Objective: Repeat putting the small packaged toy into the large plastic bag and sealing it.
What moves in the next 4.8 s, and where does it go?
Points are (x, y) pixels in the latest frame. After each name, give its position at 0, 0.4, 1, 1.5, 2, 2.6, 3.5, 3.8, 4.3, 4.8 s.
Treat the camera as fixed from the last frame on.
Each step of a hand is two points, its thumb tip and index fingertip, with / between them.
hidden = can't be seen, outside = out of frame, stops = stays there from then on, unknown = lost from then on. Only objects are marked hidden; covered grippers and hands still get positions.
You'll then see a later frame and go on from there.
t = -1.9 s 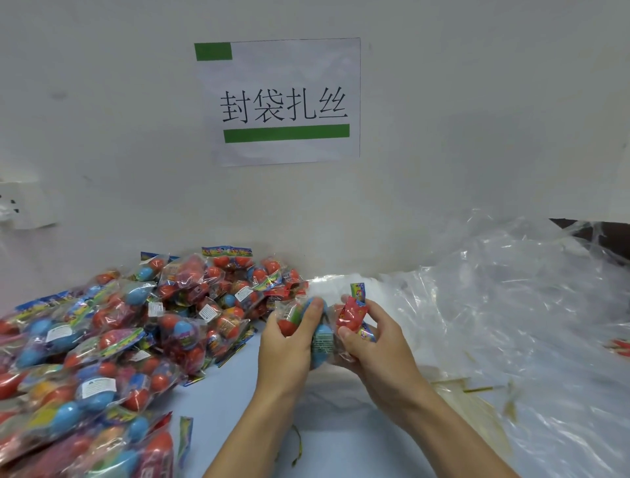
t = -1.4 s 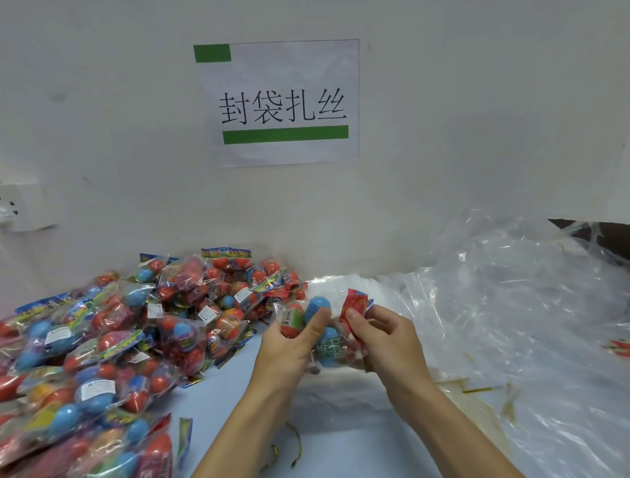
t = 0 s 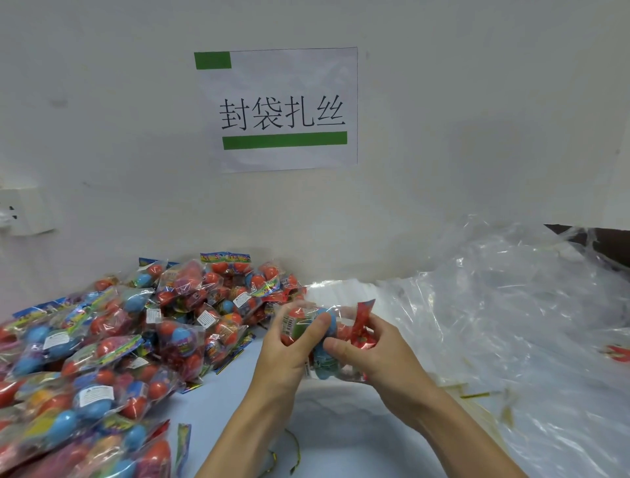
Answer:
bunch of toy egg packets: (327, 340) (330, 337) (386, 297) (361, 318) (332, 341) (322, 330) (355, 337) (378, 315) (363, 303) (281, 352)
large clear plastic bag: (335, 294) (335, 294) (335, 294) (318, 302) (301, 311) (303, 304) (317, 298) (334, 286) (319, 279) (273, 316)
left hand: (331, 318)/(318, 306) (276, 293)/(315, 303) (258, 307)/(290, 312) unknown
right hand: (320, 344)/(326, 319) (320, 340)/(329, 318) (385, 292)/(381, 290) unknown

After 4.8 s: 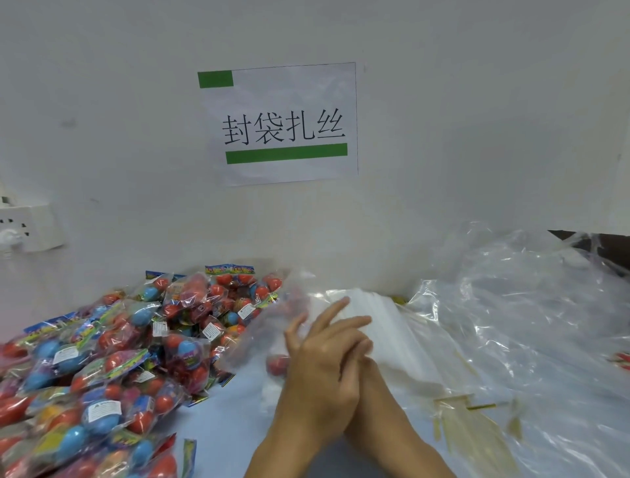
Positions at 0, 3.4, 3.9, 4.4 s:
bunch of toy egg packets: (285, 365) hidden hidden (396, 322)
large clear plastic bag: (276, 330) (358, 350) (384, 351) (406, 351)
left hand: (360, 343)/(372, 354) (322, 326)/(323, 356) (317, 321)/(327, 336) (370, 350)/(361, 343)

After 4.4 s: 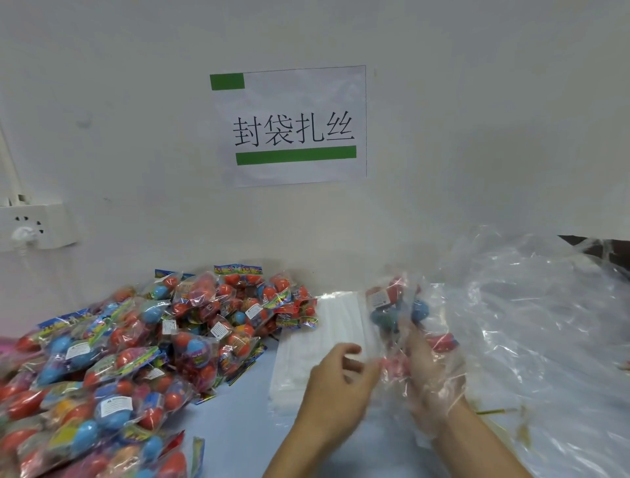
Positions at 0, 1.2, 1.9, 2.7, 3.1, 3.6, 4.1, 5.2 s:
bunch of toy egg packets: (404, 325) (285, 364) (280, 373) (314, 389) (317, 394) (316, 401) (359, 383) (337, 407)
large clear plastic bag: (413, 355) (292, 366) (314, 376) (338, 359) (336, 372) (325, 371) (353, 365) (342, 397)
toy egg packet: (195, 358) (195, 358) (195, 358) (195, 358) (195, 358) (195, 358) (195, 358) (242, 306)
left hand: (378, 353)/(369, 345) (230, 324)/(240, 337) (238, 328)/(246, 342) (285, 325)/(276, 304) (280, 325)/(294, 342) (273, 307)/(285, 331) (265, 307)/(277, 311) (249, 296)/(220, 278)
right hand: (395, 329)/(389, 329) (335, 334)/(326, 352) (359, 347)/(363, 364) (389, 305)/(390, 318) (416, 322)/(390, 308) (322, 387)/(321, 319) (394, 320)/(387, 340) (367, 357)/(346, 383)

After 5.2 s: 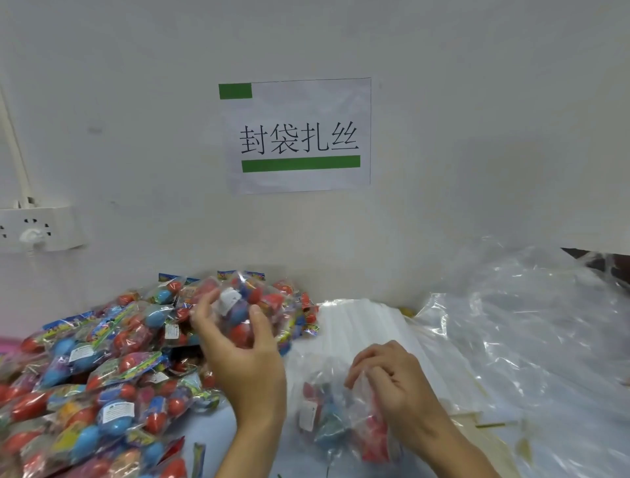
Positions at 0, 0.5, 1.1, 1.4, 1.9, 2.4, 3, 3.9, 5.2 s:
bunch of toy egg packets: (340, 419) (351, 432) stops
toy egg packet: (246, 313) (357, 332) (374, 333) (378, 334) (381, 341) (367, 336) (369, 329) (361, 334) (384, 323)
toy egg packet: (227, 353) (227, 353) (232, 362) (249, 343) (349, 321) (330, 330) (332, 334) (324, 343) (363, 342)
left hand: (253, 304)/(225, 286) (351, 325)/(333, 326) (248, 388)/(260, 352) (260, 334)/(248, 335) (384, 333)/(351, 314) (337, 319)/(325, 334) (346, 323)/(346, 341) (346, 312)/(316, 297) (325, 301)/(333, 299)
right hand: (368, 367)/(347, 393) (363, 334)/(357, 336) (370, 333)/(372, 332) (371, 333)/(384, 327) (366, 334)/(375, 341) (360, 331)/(360, 339) (368, 324)/(369, 325) (348, 323)/(339, 313) (371, 312)/(365, 309)

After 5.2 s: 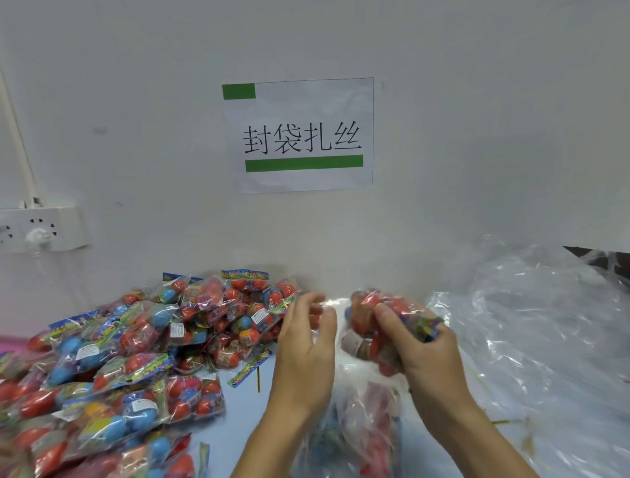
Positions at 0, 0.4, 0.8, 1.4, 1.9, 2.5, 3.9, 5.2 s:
bunch of toy egg packets: (354, 434) (349, 424) (326, 403) (347, 407) (334, 408) (339, 427) (352, 418) (275, 412)
large clear plastic bag: (354, 424) (349, 412) (323, 383) (331, 394) (329, 394) (329, 413) (346, 389) (300, 392)
toy egg packet: (389, 320) (418, 316) (412, 320) (415, 311) (388, 343) (388, 332) (379, 362) (302, 373)
toy egg packet: (374, 335) (401, 329) (394, 333) (393, 324) (371, 359) (371, 352) (368, 379) (289, 391)
left hand: (330, 299)/(338, 297) (332, 355)/(332, 366) (291, 306)/(303, 335) (337, 356)/(355, 330) (331, 325)/(323, 366) (349, 368)/(347, 312) (351, 328)/(353, 302) (391, 350)/(399, 354)
right hand: (376, 309)/(369, 307) (408, 300)/(394, 299) (388, 310)/(402, 304) (389, 308)/(404, 301) (356, 347)/(373, 327) (359, 337)/(377, 317) (351, 337)/(350, 359) (360, 376)/(345, 367)

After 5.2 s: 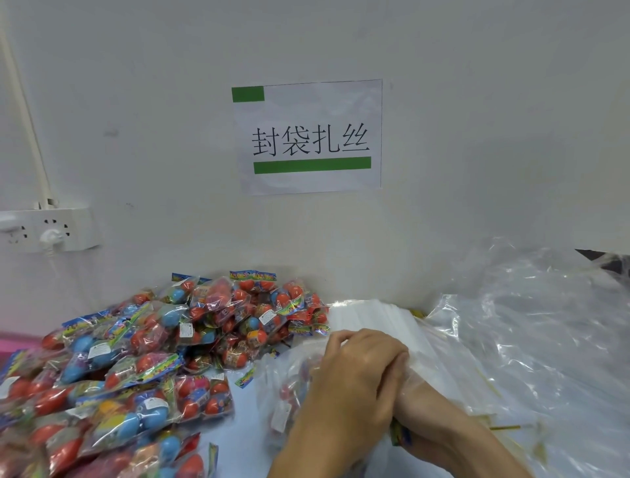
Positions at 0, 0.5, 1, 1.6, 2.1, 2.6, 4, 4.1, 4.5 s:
bunch of toy egg packets: (287, 414) hidden hidden (354, 442) (346, 441) (355, 450) (363, 452) (363, 447) (361, 444)
large clear plastic bag: (310, 394) (322, 394) (325, 395) (364, 403) (361, 397) (365, 403) (368, 405) (366, 403) (358, 400)
toy egg packet: (310, 375) (312, 376) (313, 367) (361, 364) (356, 361) (352, 368) stops
toy egg packet: (297, 392) (301, 399) (307, 393) (351, 398) (343, 390) (347, 398) stops
left hand: (400, 353)/(408, 357) (404, 354)/(410, 361) (399, 353)/(406, 361) (320, 307)/(337, 303) (310, 328)/(319, 336) (294, 328)/(318, 343) (342, 339)/(334, 326) (329, 338)/(325, 332) (329, 328)/(335, 313)
right hand: (369, 378)/(354, 369) (359, 383)/(337, 369) (355, 370)/(359, 382) (348, 361)/(346, 366) (345, 346)/(337, 365) (367, 345)/(380, 371) unknown

